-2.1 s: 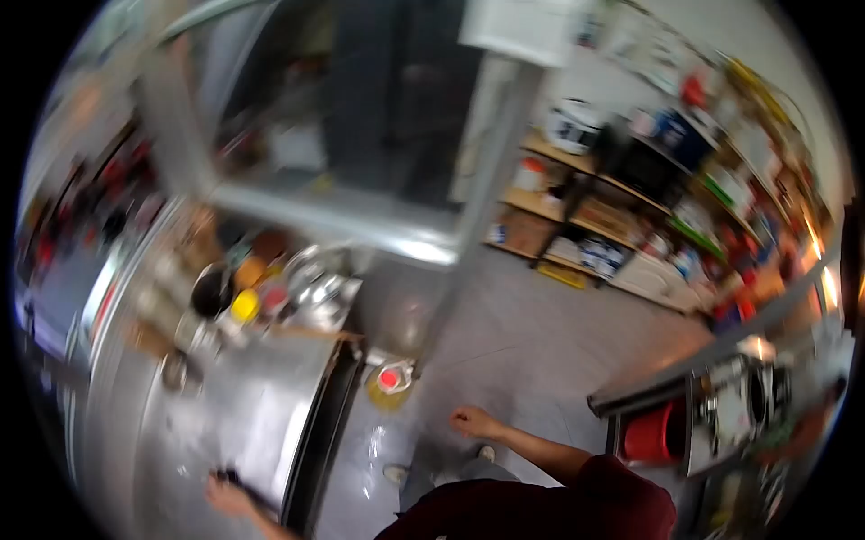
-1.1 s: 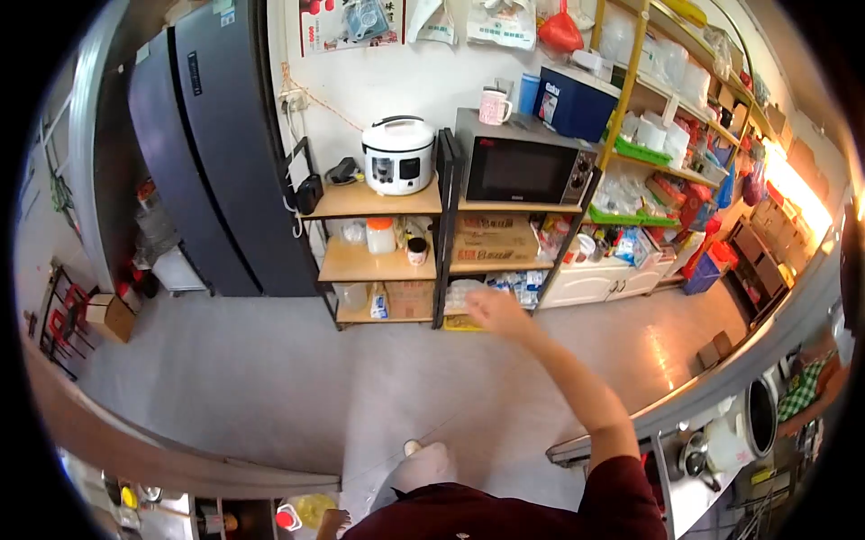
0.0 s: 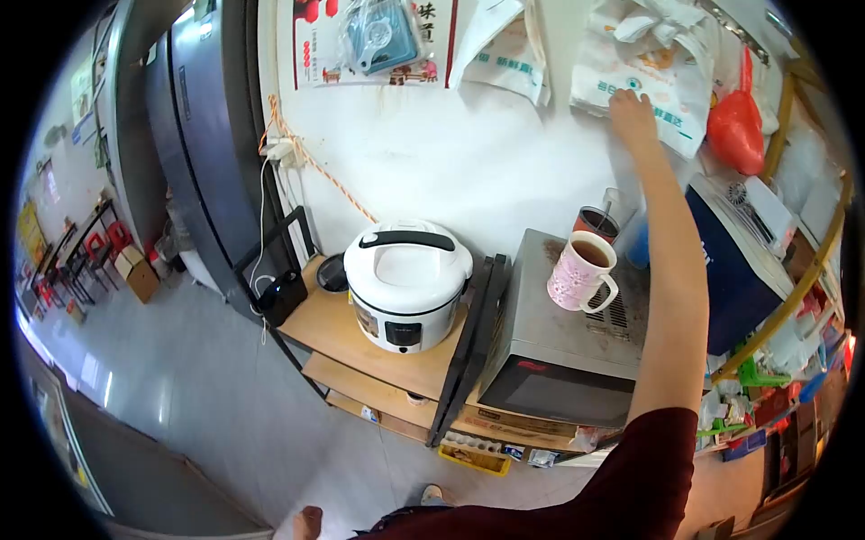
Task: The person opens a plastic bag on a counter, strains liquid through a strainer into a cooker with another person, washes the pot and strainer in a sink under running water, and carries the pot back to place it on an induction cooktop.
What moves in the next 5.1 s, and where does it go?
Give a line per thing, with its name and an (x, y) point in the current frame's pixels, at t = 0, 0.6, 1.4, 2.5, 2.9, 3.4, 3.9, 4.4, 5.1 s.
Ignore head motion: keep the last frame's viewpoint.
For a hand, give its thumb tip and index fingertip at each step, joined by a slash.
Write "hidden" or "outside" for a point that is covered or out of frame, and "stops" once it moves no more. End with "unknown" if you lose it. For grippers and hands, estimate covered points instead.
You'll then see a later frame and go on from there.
white plastic bag: (643, 78) (561, 106) hidden hidden hidden hidden hidden hidden hidden
right hand: (620, 108)/(618, 103) (510, 136)/(507, 131) unknown

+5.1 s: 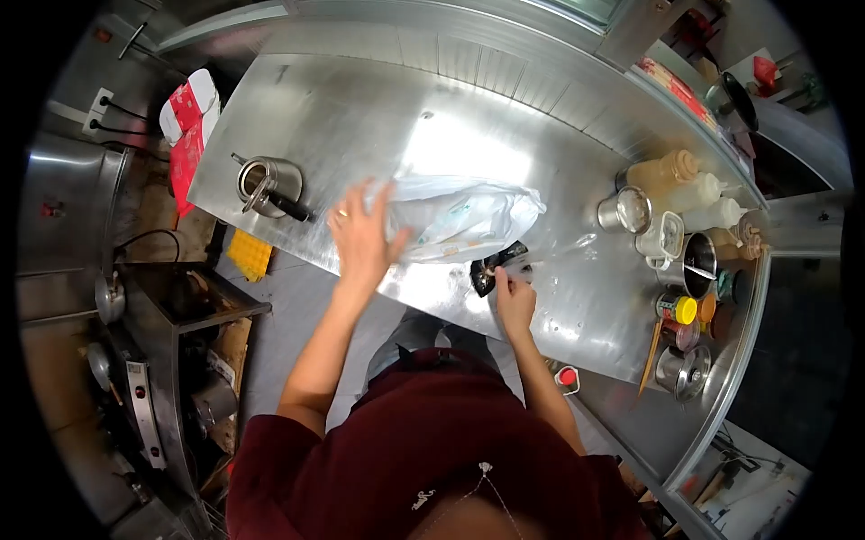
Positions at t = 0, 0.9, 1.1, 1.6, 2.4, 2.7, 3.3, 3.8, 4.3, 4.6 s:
white plastic bag: (457, 219) (437, 218) (438, 223) (439, 221) hidden hidden hidden hidden hidden hidden
small tied pouch of dark sauce: (484, 275) (383, 223) (386, 224) hidden hidden hidden hidden hidden hidden hidden
small tied pouch of dark sauce: (512, 255) (512, 255) (515, 261) (494, 224) hidden hidden hidden hidden hidden hidden
left hand: (406, 230)/(396, 193) (364, 194)/(363, 177) (398, 211)/(396, 193) (432, 233)/(435, 224) outside outside outside outside outside outside
right hand: (501, 273)/(504, 283) (552, 270)/(554, 277) (539, 259)/(536, 264) (524, 233)/(517, 235) outside/(364, 538) outside outside (296, 539)/outside outside outside

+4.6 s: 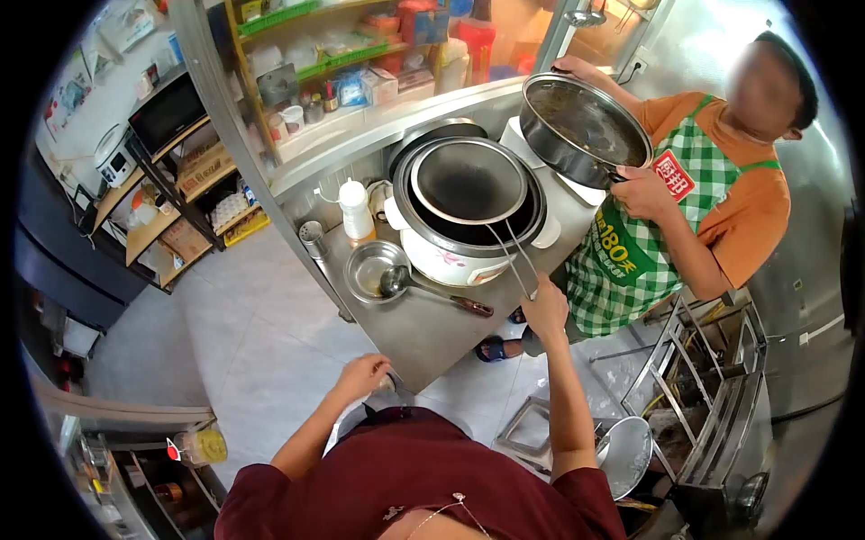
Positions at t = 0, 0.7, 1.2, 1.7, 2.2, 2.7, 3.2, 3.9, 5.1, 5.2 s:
long-handled metal mesh strainer: (469, 181) (474, 165) (473, 154) stops
left hand: (388, 366)/(388, 363) (416, 322)/(417, 319) (411, 306)/(411, 305) (409, 308)/(409, 307) (412, 306)/(412, 305) (413, 306)/(413, 306) stops
right hand: (526, 295)/(540, 277) (540, 277)/(555, 257) (541, 269)/(555, 249) (544, 268)/(557, 248) (546, 263)/(559, 244) (546, 266)/(558, 245) (549, 269)/(559, 247) (544, 275)/(557, 251) stops

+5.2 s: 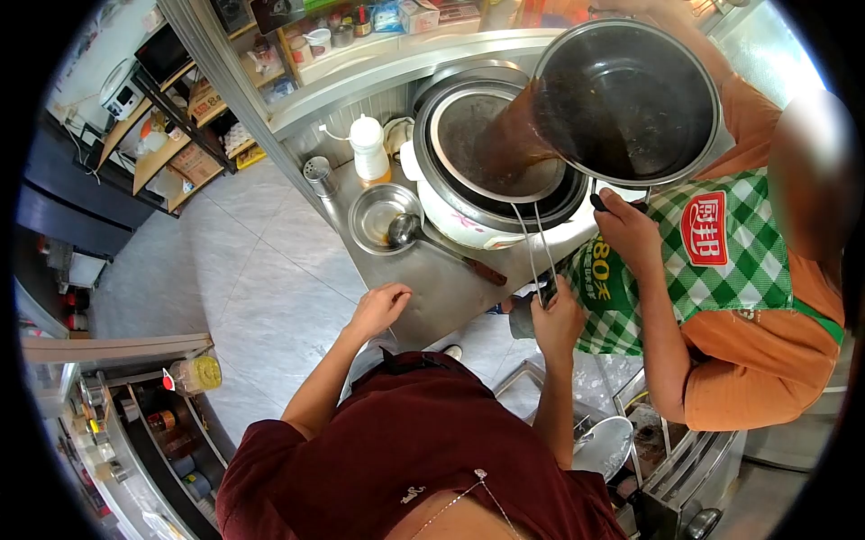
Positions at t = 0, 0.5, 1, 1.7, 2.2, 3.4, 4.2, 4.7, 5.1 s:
long-handled metal mesh strainer: (496, 146) (502, 156) (501, 167) (498, 170) (497, 169) (496, 165) (500, 161) (500, 148) (507, 139)
left hand: (407, 297)/(408, 293) (399, 306)/(400, 301) (400, 314)/(400, 309) (397, 314)/(398, 310) (398, 313)/(399, 309) (399, 310)/(400, 306) (402, 307)/(404, 302) (403, 299)/(405, 296) (404, 293)/(405, 290)
right hand: (534, 299)/(558, 280) (533, 311)/(554, 292) (527, 322)/(549, 302) (521, 325)/(543, 305) (523, 321)/(544, 302) (524, 315)/(541, 298) (528, 313)/(546, 293) (532, 305)/(555, 285) (537, 296)/(560, 277)

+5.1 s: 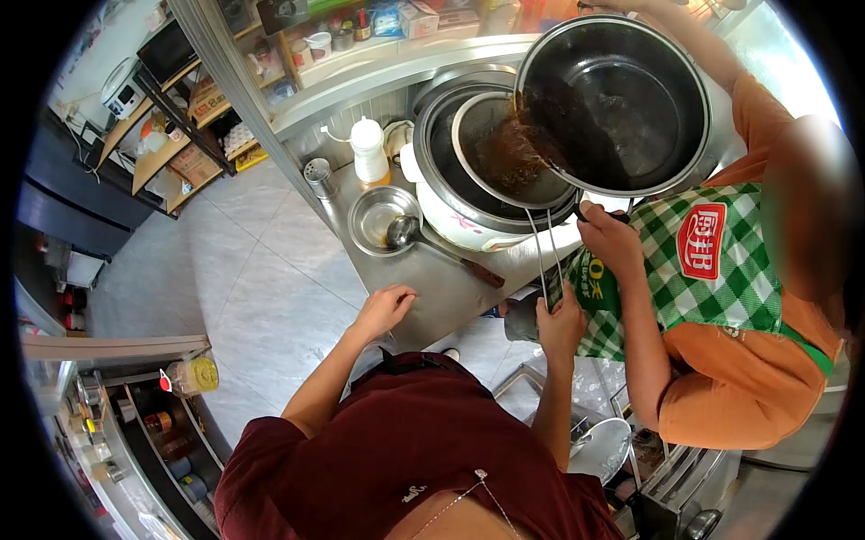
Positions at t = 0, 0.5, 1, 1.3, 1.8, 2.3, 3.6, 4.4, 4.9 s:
long-handled metal mesh strainer: (515, 148) (518, 148) (517, 148) (514, 148) (513, 147) (513, 148) (511, 155) (517, 152) (529, 170)
left hand: (411, 298)/(413, 295) (409, 297)/(411, 294) (407, 299)/(407, 296) (408, 302)/(407, 298) (405, 303)/(405, 300) (404, 304)/(404, 301) (409, 314)/(407, 312) (409, 311)/(409, 307) (425, 312)/(424, 310)
right hand: (543, 301)/(564, 282) (545, 302)/(569, 282) (544, 302)/(567, 284) (543, 306)/(565, 286) (540, 307)/(563, 288) (539, 308)/(559, 289) (530, 324)/(555, 300) (522, 313)/(542, 297) (518, 313)/(538, 300)

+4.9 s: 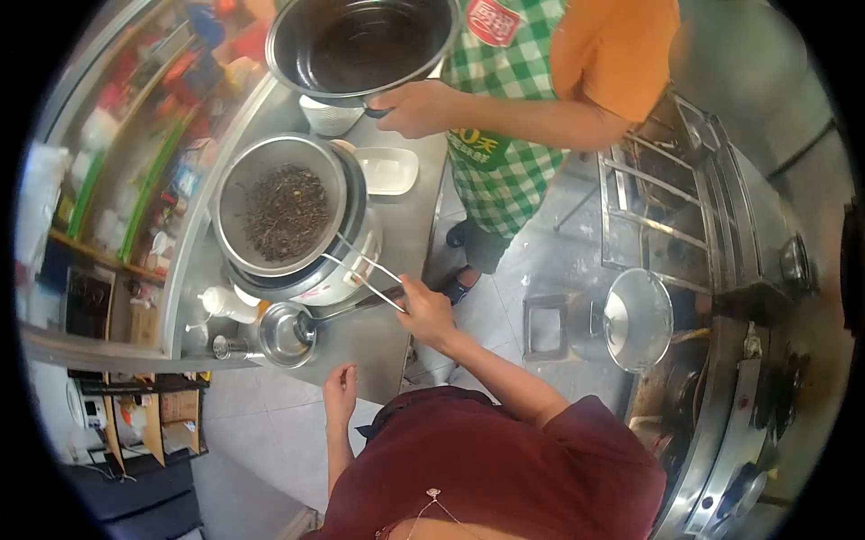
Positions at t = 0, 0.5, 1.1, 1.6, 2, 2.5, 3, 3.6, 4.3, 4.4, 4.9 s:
long-handled metal mesh strainer: (280, 205) (285, 207) (288, 209) (278, 214) (223, 159) (215, 180) (224, 179) (230, 152) (269, 111) (284, 105) (399, 118)
left hand: (351, 369)/(353, 368) (357, 362)/(361, 359) (353, 343)/(362, 343) (406, 154)/(414, 150) (324, 323)/(341, 316) (298, 386)/(312, 379) (262, 356)/(276, 344) (280, 340)/(293, 327) (295, 358)/(307, 346) (300, 363)/(312, 350) (319, 378)/(331, 373)
right hand: (401, 305)/(405, 277) (398, 309)/(410, 291) (385, 328)/(365, 309) (384, 329)/(368, 314) (362, 296)/(332, 271) (336, 308)/(306, 276) (309, 347)/(291, 307) (307, 346)/(291, 304) (294, 273)/(269, 254) (347, 239)/(283, 254) (476, 348)/(461, 351)

